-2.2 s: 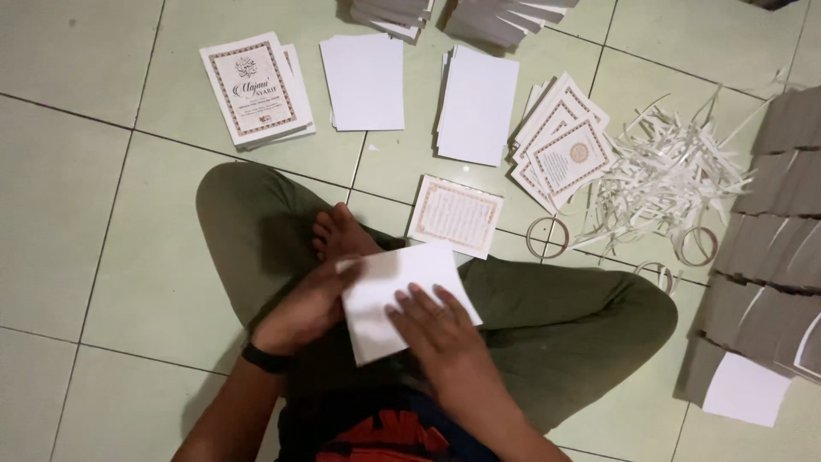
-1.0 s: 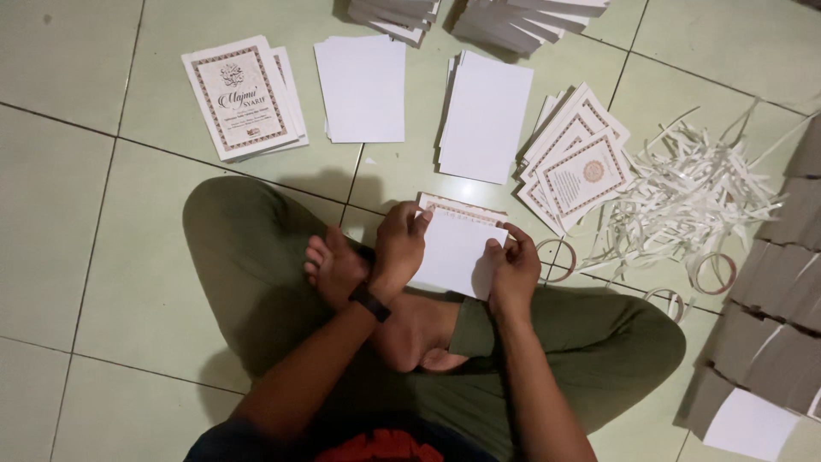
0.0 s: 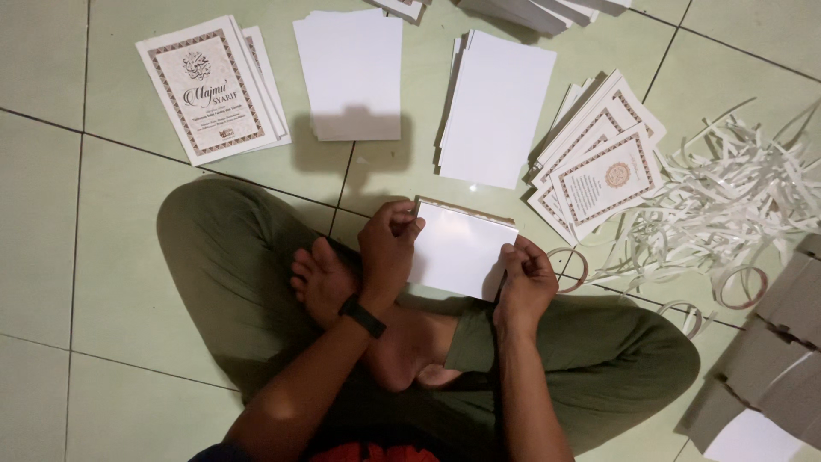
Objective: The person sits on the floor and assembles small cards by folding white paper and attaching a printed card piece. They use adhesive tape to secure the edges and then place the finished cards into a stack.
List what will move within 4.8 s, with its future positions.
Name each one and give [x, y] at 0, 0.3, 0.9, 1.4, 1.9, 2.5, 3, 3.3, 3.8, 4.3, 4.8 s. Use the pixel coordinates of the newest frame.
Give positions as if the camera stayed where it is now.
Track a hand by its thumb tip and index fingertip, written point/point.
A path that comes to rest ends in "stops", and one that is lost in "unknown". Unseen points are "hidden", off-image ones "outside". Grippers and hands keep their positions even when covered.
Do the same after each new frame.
left hand: [421, 219]/[412, 205] [420, 217]/[416, 204] [420, 213]/[415, 203] [419, 211]/[414, 203] [420, 211]/[414, 204] [421, 212]/[415, 204] [421, 213]/[415, 202] [420, 214]/[412, 199] [449, 205]/[420, 199] [432, 206]/[417, 204] [421, 223]/[415, 206]
right hand: [507, 247]/[518, 240] [506, 246]/[516, 239] [505, 241]/[516, 236] [506, 241]/[514, 236] [505, 241]/[514, 237] [507, 241]/[514, 236] [506, 241]/[512, 234] [511, 244]/[513, 235] [471, 216]/[515, 229] [489, 217]/[508, 232] [496, 277]/[530, 287]

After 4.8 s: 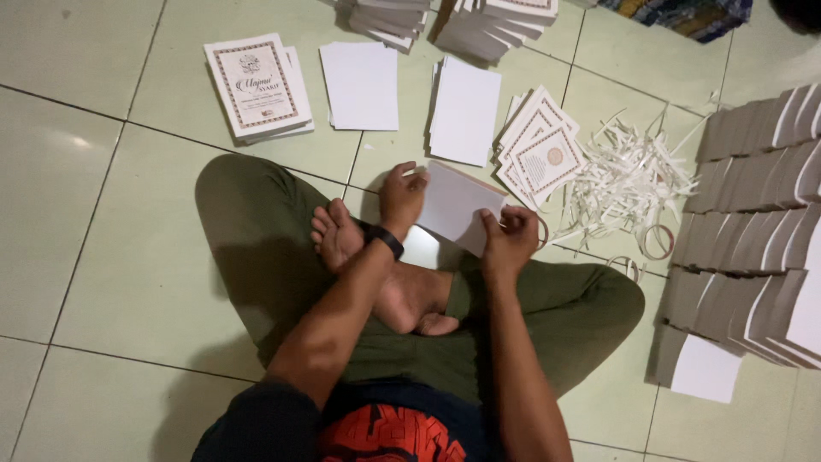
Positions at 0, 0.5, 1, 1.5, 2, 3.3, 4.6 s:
blank white paper sheet: [458, 208] [417, 231] [438, 251] [455, 265] [453, 262] hidden hidden
small booklet with ornate bordered pages: hidden [433, 238] [452, 252] [464, 262] [464, 262] [433, 214] [444, 186]
printed card with round gold emblem: [548, 162] [548, 162] [548, 162] [548, 162] [548, 162] [541, 161] [440, 221]
left hand: [423, 173]/[415, 168] [428, 232]/[421, 208] [451, 256]/[453, 235] [455, 286]/[456, 239] [458, 275]/[463, 245] [407, 194]/[401, 180] [408, 195]/[403, 185]
right hand: [484, 210]/[511, 212] [439, 250]/[450, 230] [464, 252]/[463, 244] [484, 269]/[480, 259] [480, 263]/[481, 260] [548, 166]/[580, 138] [473, 222]/[484, 212]

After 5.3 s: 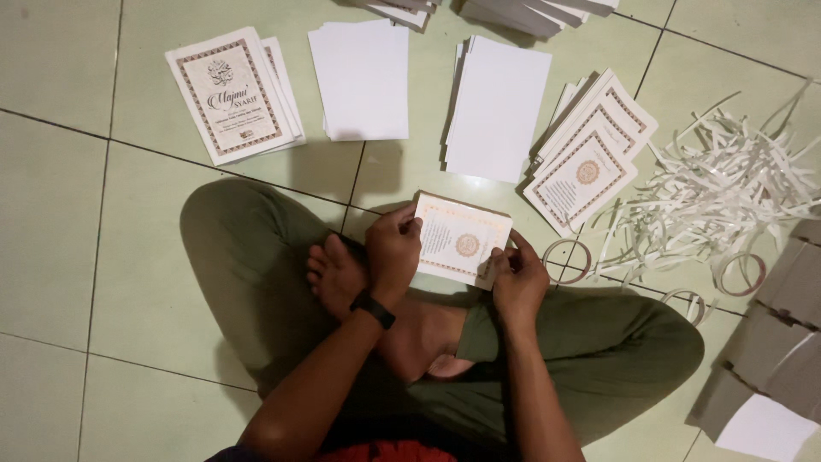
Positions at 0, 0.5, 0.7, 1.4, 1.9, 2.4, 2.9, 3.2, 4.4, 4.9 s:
left hand: [419, 218]/[416, 203] [419, 217]/[416, 204] [420, 217]/[415, 204] [417, 215]/[412, 204] [418, 214]/[414, 205] [418, 216]/[415, 204] [417, 213]/[415, 206] [416, 211]/[413, 201] [436, 197]/[423, 199] [424, 211]/[422, 203]
right hand: [499, 251]/[512, 234] [499, 251]/[511, 233] [498, 251]/[511, 232] [498, 249]/[510, 231] [497, 250]/[510, 233] [497, 249]/[509, 232] [497, 247]/[509, 230] [497, 244]/[510, 229] [497, 212]/[509, 217] [512, 238]/[518, 229]

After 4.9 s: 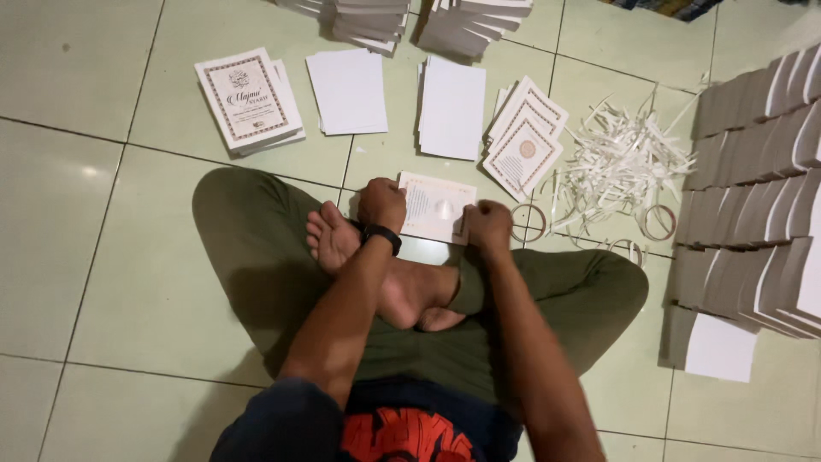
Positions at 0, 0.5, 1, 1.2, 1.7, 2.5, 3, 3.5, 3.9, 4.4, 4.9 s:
thin roll of double-sided tape: [526, 222] [515, 204] [462, 222] [460, 228] [468, 235] [471, 253] [463, 255] [463, 252] [479, 225] [472, 225] [456, 242]
left hand: [404, 190]/[401, 186] [420, 181]/[422, 166] [454, 213]/[469, 196] [442, 213]/[456, 194] [449, 224]/[447, 185] [458, 243]/[471, 221] [455, 243]/[470, 223] [453, 243]/[468, 226] [461, 246]/[472, 237] [460, 249]/[456, 247] [434, 227]/[428, 224]
right hand: [477, 206]/[481, 203] [510, 215]/[514, 213] [481, 240]/[485, 228] [483, 241]/[488, 228] [501, 248]/[506, 235] [489, 263]/[496, 256] [481, 268]/[489, 251] [490, 262]/[487, 255] [476, 254]/[479, 247] [460, 254]/[465, 249] [464, 244]/[463, 245]

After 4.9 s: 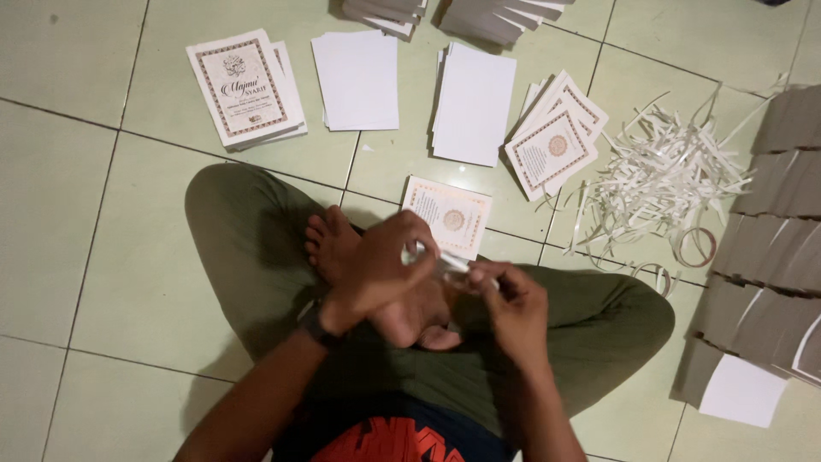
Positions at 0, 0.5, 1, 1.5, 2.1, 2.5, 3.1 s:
thin roll of double-sided tape: [464, 272] [503, 212] [499, 211] [501, 212] [499, 213] [503, 219] [505, 220]
left hand: [440, 253]/[434, 249] [420, 184]/[417, 187] [411, 175]/[408, 181] stops
right hand: [474, 273]/[473, 273] [494, 205]/[497, 203] [491, 199]/[494, 198] [497, 199]/[498, 197] stops

